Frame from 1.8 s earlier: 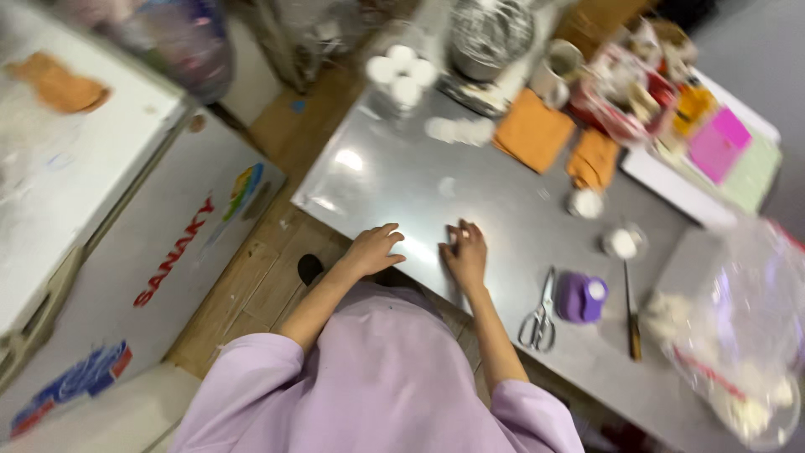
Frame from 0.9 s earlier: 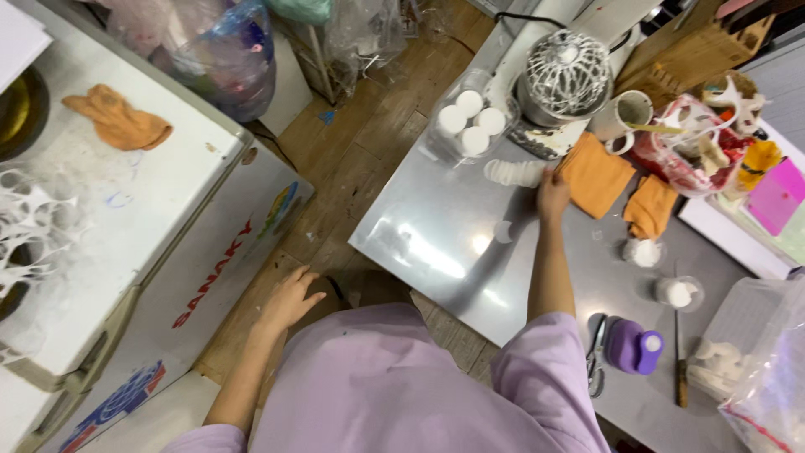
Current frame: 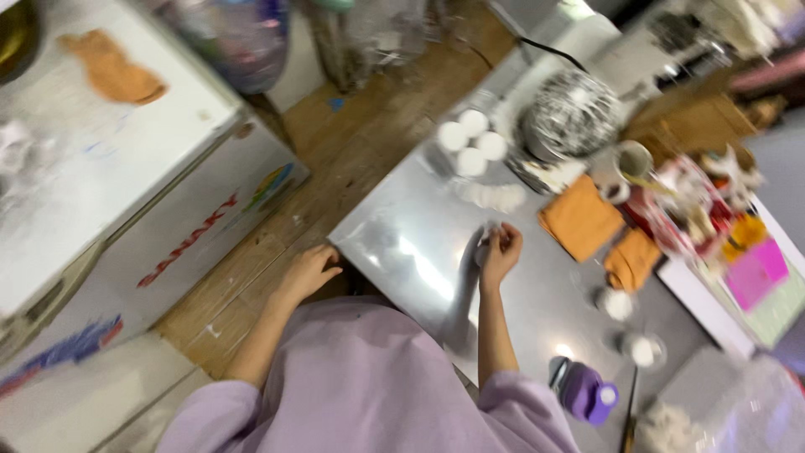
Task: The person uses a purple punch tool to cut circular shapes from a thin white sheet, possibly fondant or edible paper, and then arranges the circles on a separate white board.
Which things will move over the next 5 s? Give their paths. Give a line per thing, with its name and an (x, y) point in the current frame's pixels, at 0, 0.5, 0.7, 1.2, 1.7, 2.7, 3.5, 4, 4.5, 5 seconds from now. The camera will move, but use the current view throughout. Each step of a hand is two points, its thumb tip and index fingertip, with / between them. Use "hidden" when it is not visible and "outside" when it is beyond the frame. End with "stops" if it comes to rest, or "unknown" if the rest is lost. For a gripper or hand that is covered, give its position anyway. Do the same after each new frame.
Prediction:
small white crescent paper scrap: (491, 270) (491, 270) (491, 270) (491, 270) (491, 270) (389, 306) (165, 295) hidden hidden hidden
left hand: (339, 269)/(334, 261) (291, 234)/(289, 233) (253, 223)/(253, 216) (288, 234)/(293, 224) (392, 290)/(401, 271) (386, 306)/(391, 301) (199, 302)/(200, 292) (186, 410)/(185, 405) (232, 415)/(233, 410) outside
right hand: (494, 230)/(502, 226) (408, 206)/(398, 187) (370, 220)/(347, 189) (416, 228)/(422, 216) (648, 423)/(675, 424) (414, 283)/(411, 273) (220, 261)/(219, 258) outside (200, 241)/(189, 240) (300, 341)/(284, 337)

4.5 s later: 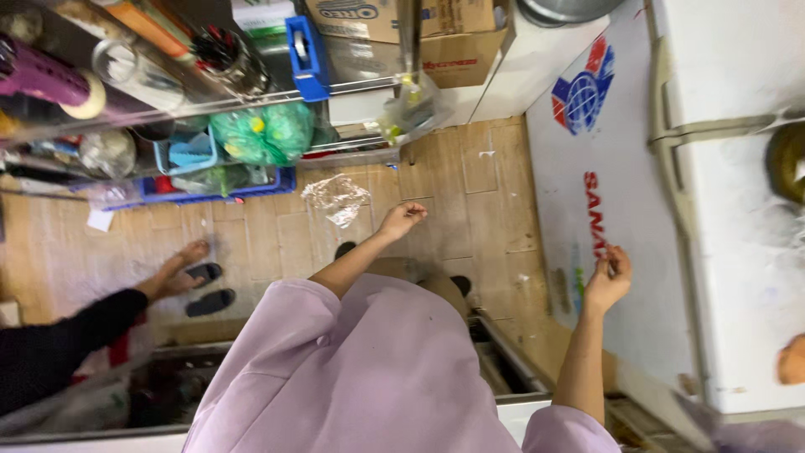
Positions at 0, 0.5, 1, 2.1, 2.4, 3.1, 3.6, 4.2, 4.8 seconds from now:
plastic pack of white sheets: (357, 111) (357, 111) (374, 107) (376, 367) outside outside outside outside outside
left hand: (428, 210)/(429, 208) (383, 202)/(381, 194) (375, 153)/(375, 127) (389, 382)/(398, 356) (407, 380)/(419, 363) (467, 411)/(488, 405) outside outside (499, 451)/(498, 451)
right hand: (605, 252)/(610, 246) (470, 285)/(477, 271) (410, 253)/(426, 241) (414, 350)/(418, 342) outside outside outside outside outside

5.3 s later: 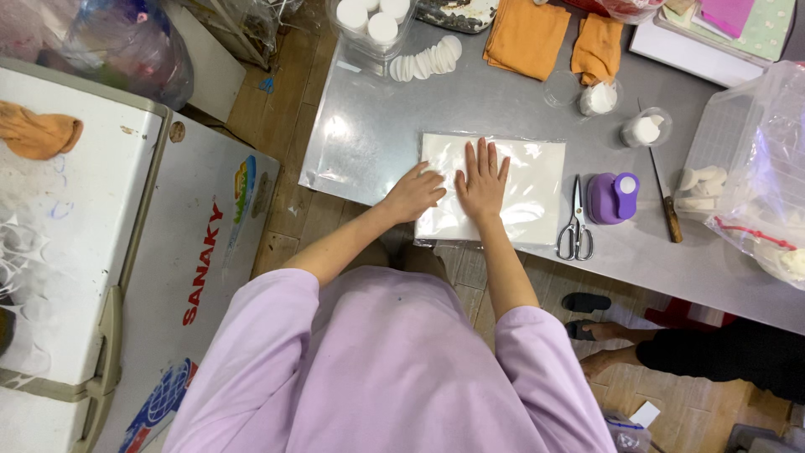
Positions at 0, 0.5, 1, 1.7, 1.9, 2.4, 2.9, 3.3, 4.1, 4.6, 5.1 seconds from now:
plastic pack of white sheets: (491, 190) (492, 189) (491, 189) (491, 189) (493, 190) (493, 194) (483, 199) (481, 206) (506, 145) (486, 167) (482, 153)
left hand: (437, 200)/(441, 190) (413, 196)/(422, 194) (419, 223)/(425, 215) (373, 225)/(373, 221) (411, 222)/(416, 212) (423, 209)/(407, 188) (418, 202)/(408, 207) (435, 180)/(424, 160) (459, 126)/(456, 103) (411, 157)/(415, 153) (414, 160)/(408, 152)
right hand: (459, 171)/(469, 143) (461, 169)/(471, 140) (459, 169)/(470, 142) (461, 170)/(473, 142) (463, 169)/(475, 141) (463, 171)/(477, 144) (455, 168)/(469, 145) (444, 153)/(448, 136) (569, 177)/(555, 168) (548, 168)/(561, 153) (522, 173)/(535, 153)

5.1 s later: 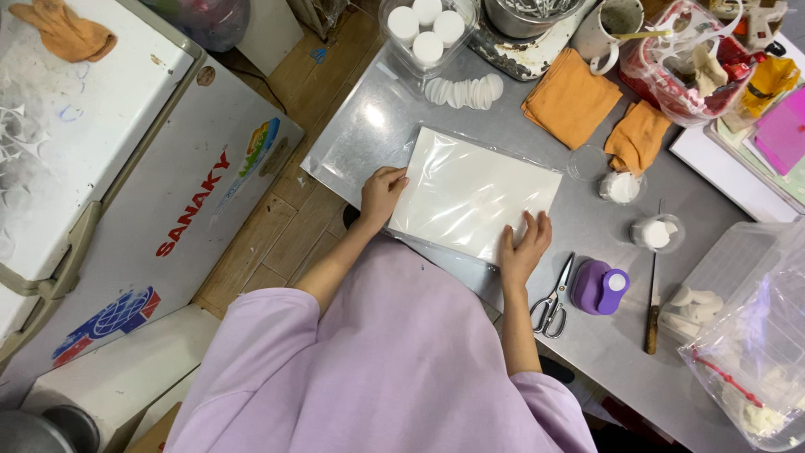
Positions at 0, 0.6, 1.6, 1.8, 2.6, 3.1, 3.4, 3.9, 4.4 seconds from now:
plastic pack of white sheets: (474, 196) (475, 197) (475, 198) (475, 197) (474, 197) (474, 196) (480, 203) (567, 186) (567, 186)
bunch of thin white sheets: hidden hidden hidden hidden hidden (398, 175) (355, 164) (386, 185) (477, 196)
left hand: (408, 179)/(406, 170) (412, 179)/(407, 176) (405, 170)/(409, 170) (405, 172)/(406, 165) (405, 174)/(408, 177) (399, 172)/(394, 170) (303, 146)/(300, 142) (365, 139)/(366, 132) (438, 163)/(429, 156)
right hand: (507, 229)/(526, 215) (507, 229)/(524, 215) (506, 229)/(524, 215) (506, 228)/(524, 214) (512, 227)/(532, 213) (501, 217)/(527, 201) (507, 221)/(534, 205) (453, 198)/(468, 177) (528, 198)/(527, 204)

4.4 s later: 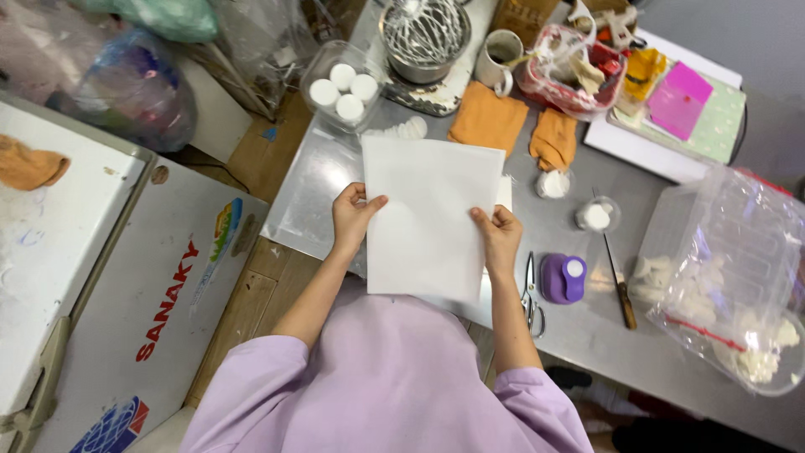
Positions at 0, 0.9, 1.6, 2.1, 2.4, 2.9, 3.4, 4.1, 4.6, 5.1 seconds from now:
plastic pack of white sheets: (502, 195) (502, 195) (502, 195) (502, 195) (502, 195) (502, 195) (502, 195) (502, 195) (440, 225) (489, 214)
bunch of thin white sheets: (429, 218) (415, 216) (416, 224) (416, 216) (416, 218) (424, 221) (454, 172) (421, 190) (284, 160) (243, 122)
left hand: (385, 197)/(376, 192) (373, 195)/(371, 191) (371, 194)/(374, 189) (371, 194)/(369, 188) (370, 195)/(369, 190) (392, 202)/(385, 189) (403, 176)/(393, 157) (366, 183)/(356, 168) (246, 190)/(223, 179) (207, 165)/(183, 154)
right hand: (474, 208)/(476, 213) (464, 210)/(468, 215) (465, 201)/(464, 203) (475, 198)/(471, 196) (475, 205)/(487, 193) (463, 205)/(464, 196) (499, 204)/(520, 187) (458, 218)/(464, 200) (426, 208)/(436, 174) (493, 223)/(504, 211)

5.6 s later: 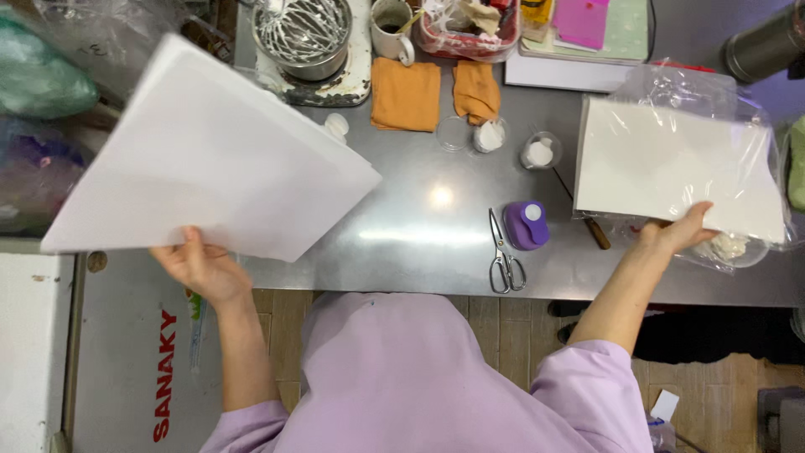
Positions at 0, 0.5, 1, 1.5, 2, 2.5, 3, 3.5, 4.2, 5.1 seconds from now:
plastic pack of white sheets: (679, 170) (650, 180) stops
bunch of thin white sheets: (214, 164) (351, 188) (344, 190) (349, 200) (364, 205) (371, 190) (615, 226) (687, 324) (444, 208) (435, 206)
purple circle punch: (526, 224) (526, 224) (526, 224) (526, 224) (526, 224) (526, 224) (518, 218) (512, 212) (342, 225) (328, 215)
left hand: (191, 227)/(176, 220) (297, 211)/(286, 190) (291, 217)/(284, 200) (312, 224)/(299, 214) (320, 228)/(311, 220) (341, 224)/(325, 212) (477, 227)/(493, 206) (511, 215)/(521, 210) (342, 223)/(357, 212) (343, 184)/(327, 184)
right hand: (712, 205)/(728, 215) (451, 217)/(493, 130) (391, 183)/(388, 174) (396, 205)/(395, 206) (394, 211)/(393, 208) (411, 200)/(410, 200) (604, 267)/(603, 262) (642, 339)/(653, 335) (471, 209)/(477, 211) (460, 209)/(463, 210)

